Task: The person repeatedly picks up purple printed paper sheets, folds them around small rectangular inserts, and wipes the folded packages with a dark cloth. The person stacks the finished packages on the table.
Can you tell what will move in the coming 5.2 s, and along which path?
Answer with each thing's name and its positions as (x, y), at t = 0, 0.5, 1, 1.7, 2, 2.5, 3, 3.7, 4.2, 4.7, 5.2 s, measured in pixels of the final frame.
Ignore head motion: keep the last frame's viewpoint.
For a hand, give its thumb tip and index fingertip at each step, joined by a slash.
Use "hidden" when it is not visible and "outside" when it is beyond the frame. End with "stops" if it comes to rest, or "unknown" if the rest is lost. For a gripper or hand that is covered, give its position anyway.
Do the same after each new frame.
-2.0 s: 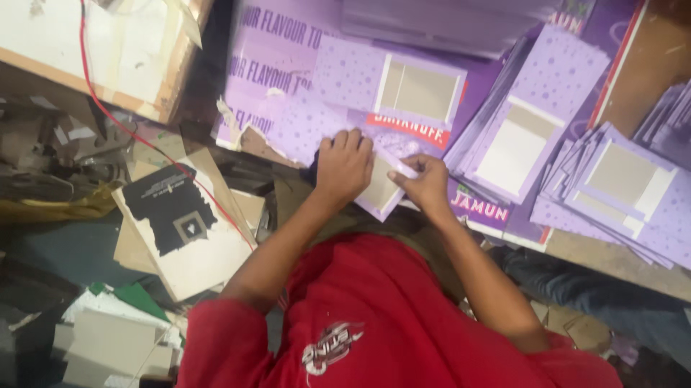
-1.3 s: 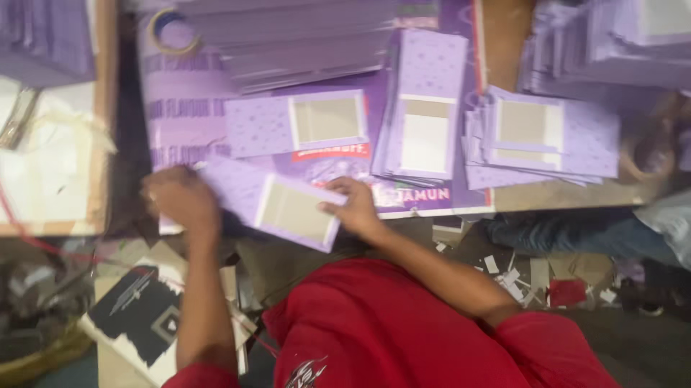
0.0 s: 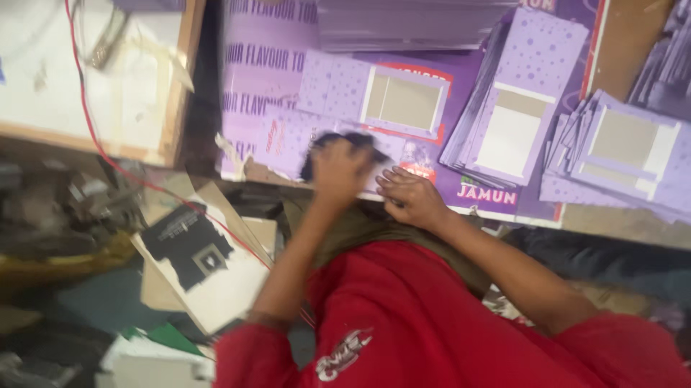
dark cloth: (343, 149) (322, 129) (372, 150) (248, 131) (241, 131) (237, 136) stops
purple dotted folder with grey insert: (329, 149) (317, 150) (325, 152) (329, 156) (351, 169) (349, 164) (348, 161) (345, 164) (341, 165) (343, 164) (344, 170)
left hand: (368, 163)/(363, 144) (346, 139)/(337, 127) (383, 161)/(377, 144) (245, 110)/(223, 103) (251, 135)/(225, 121) (326, 160)/(279, 136) (324, 158)/(310, 139) (309, 160)/(301, 155) (304, 159)/(289, 146) (306, 169)/(288, 150) (311, 176)/(297, 153)
right hand: (391, 203)/(388, 197) (379, 194)/(395, 126) (382, 196)/(397, 125) (385, 175)/(394, 139) (422, 202)/(404, 193) (414, 221)/(384, 189) (362, 199)/(350, 166) (353, 182)/(345, 158) (353, 173)/(348, 151) (354, 170)/(348, 147) (352, 164)/(351, 146)

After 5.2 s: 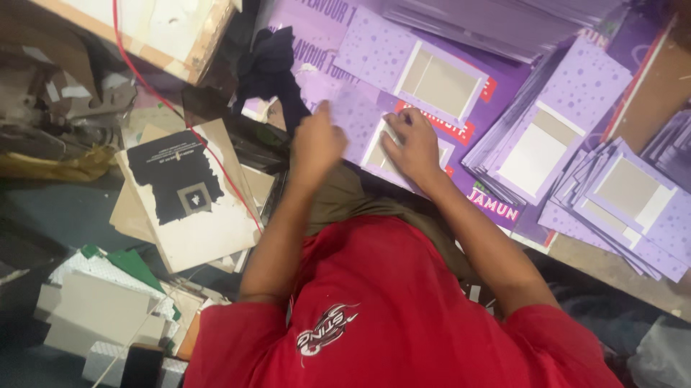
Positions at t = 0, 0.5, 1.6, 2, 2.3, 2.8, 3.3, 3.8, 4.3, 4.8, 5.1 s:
purple dotted folder with grey insert: (373, 140) (384, 143) (381, 134) (380, 136) (378, 135) (375, 134) (363, 136) (367, 134) (370, 132) (375, 122) (374, 121)
left hand: (338, 134)/(330, 106) (351, 140)/(346, 123) (340, 128)/(335, 108) (329, 129)/(322, 111) (329, 128)/(325, 111) (331, 130)/(332, 114) (335, 133)/(332, 117) (342, 127)/(342, 112) (338, 122)/(337, 108) (341, 115)/(341, 96) (338, 121)/(327, 100)
right hand: (384, 137)/(388, 118) (384, 115)/(389, 111) (384, 115)/(387, 108) (372, 157)/(389, 109) (370, 168)/(387, 114) (369, 160)/(381, 118) (370, 168)/(385, 121) (365, 164)/(387, 117) (375, 166)/(390, 121) (378, 152)/(393, 114) (380, 140)/(391, 113)

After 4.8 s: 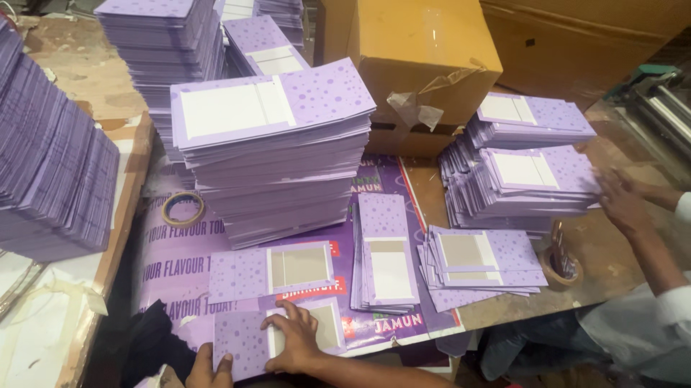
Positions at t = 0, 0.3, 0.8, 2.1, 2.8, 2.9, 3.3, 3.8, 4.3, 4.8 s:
purple dotted folder with grey insert: (270, 336) (269, 336) (291, 329) (268, 283) (262, 284) (263, 285) (278, 273) stops
purple dotted folder with grey and white insert: hidden hidden hidden hidden hidden hidden (405, 300) (297, 348) (289, 345) (287, 341)
purple dotted folder with white insert: (387, 250) (387, 250) (387, 250) (387, 250) (380, 249) (388, 250) (362, 276) (398, 285) stops
left hand: (227, 358)/(221, 342) (229, 364)/(212, 351) (238, 351)/(228, 353) (228, 300)/(207, 283) (226, 302)/(200, 293) (226, 302)/(200, 295) (288, 311)/(280, 296) (259, 341)/(256, 326) (249, 342)/(241, 333) (248, 339)/(238, 329)
right hand: (270, 370)/(266, 331) (267, 358)/(264, 331) (266, 368)/(244, 353) (363, 298)/(395, 265) (365, 286)/(399, 254) (382, 291)/(409, 256) (366, 340)/(384, 292) outside/(319, 364) (298, 387)/(287, 357) (301, 337)/(295, 318)

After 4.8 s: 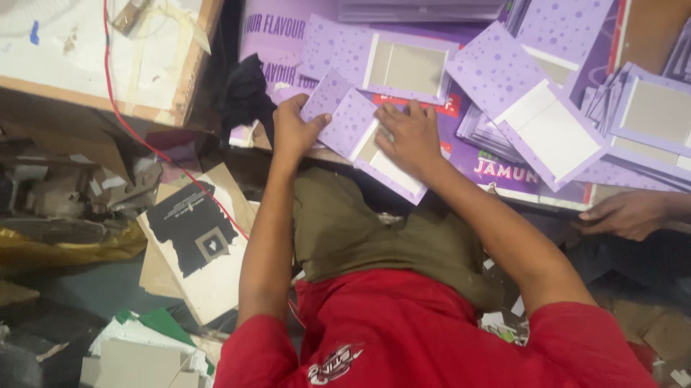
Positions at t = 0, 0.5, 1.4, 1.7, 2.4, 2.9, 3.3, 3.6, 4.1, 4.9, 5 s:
dark cloth: (246, 95) (246, 95) (246, 95) (246, 95) (248, 91) (258, 104) (232, 120) (303, 153) (189, 264) (285, 124) (288, 128)
purple dotted folder with grey and white insert: (365, 135) (385, 164) (377, 152) (368, 143) (353, 140) (347, 142) (344, 144) (366, 153) (313, 76) (355, 140) (350, 140)
left hand: (328, 118)/(319, 105) (350, 135)/(348, 124) (339, 145)/(335, 128) (314, 125)/(309, 125) (276, 98)/(259, 80) (276, 115)/(260, 104) (235, 117)/(219, 113) (326, 177)/(309, 159) (233, 247)/(175, 265) (301, 128)/(291, 107) (326, 124)/(319, 107)
right hand: (380, 134)/(380, 115) (370, 147)/(371, 137) (346, 171)/(336, 133) (345, 180)/(335, 138) (377, 183)/(374, 149) (377, 183)/(383, 129) (390, 153)/(397, 116) (410, 185)/(395, 168) (385, 133)/(361, 104) (404, 179)/(381, 162) (401, 175)/(379, 160)

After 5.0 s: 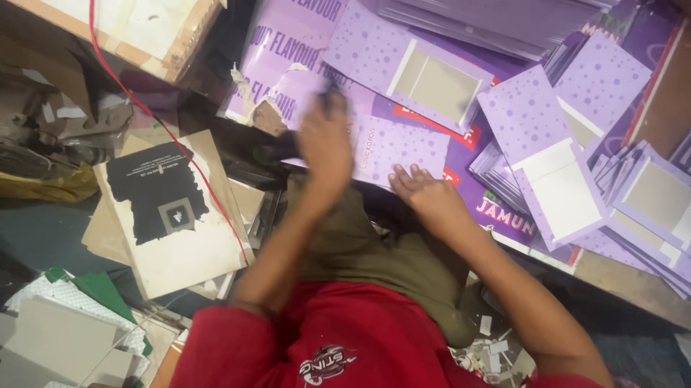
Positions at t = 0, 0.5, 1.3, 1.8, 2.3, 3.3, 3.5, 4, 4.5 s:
dark cloth: (318, 119) (337, 135) (304, 187) (252, 70) (242, 74) stops
purple dotted folder with grey and white insert: (373, 145) (365, 134) (357, 142) (375, 113) (382, 48) (381, 53) (365, 66) (371, 87) (391, 48)
left hand: (352, 122)/(350, 102) (360, 128)/(353, 101) (313, 173)/(314, 169) (272, 83)/(258, 28) (319, 23)/outside (331, 33)/(327, 16) (308, 53)/(301, 27) (321, 83)/(316, 62) (342, 40)/(315, 3)
right hand: (416, 194)/(397, 173) (414, 195)/(398, 181) (403, 207)/(410, 150) (436, 151)/(445, 151) (438, 59)/(455, 29) (382, 108)/(420, 77) (400, 102)/(471, 73) (421, 104)/(443, 95) (445, 79)/(475, 47)

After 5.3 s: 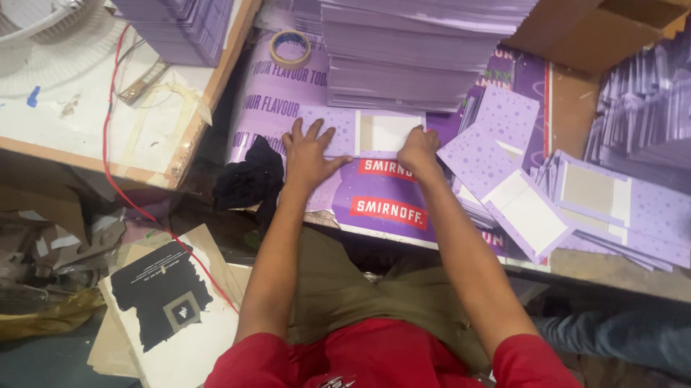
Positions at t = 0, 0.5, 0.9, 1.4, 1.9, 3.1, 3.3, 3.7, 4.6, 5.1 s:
purple dotted folder with grey and white insert: (362, 133) (359, 134) (354, 147) stops
tall stack of purple folders: (416, 52) (416, 52) (433, 35) outside outside (428, 1) (424, 7) (422, 11) (426, 9) (433, 3)
left hand: (351, 162)/(332, 129) (349, 163)/(328, 123) (338, 107)/(313, 70) (350, 113)/(340, 95) (348, 106)/(340, 86) (350, 91)/(345, 58) (351, 91)/(345, 56) (354, 99)/(343, 59) (357, 99)/(343, 50) (357, 93)/(354, 43)
right hand: (408, 153)/(420, 134) (396, 174)/(409, 138) (419, 115)/(450, 100) (415, 88)/(447, 96) (414, 83)/(452, 88) (421, 76)/(457, 91) (421, 74)/(456, 93) (422, 74)/(457, 88) (416, 67)/(453, 97) (415, 63)/(452, 93)

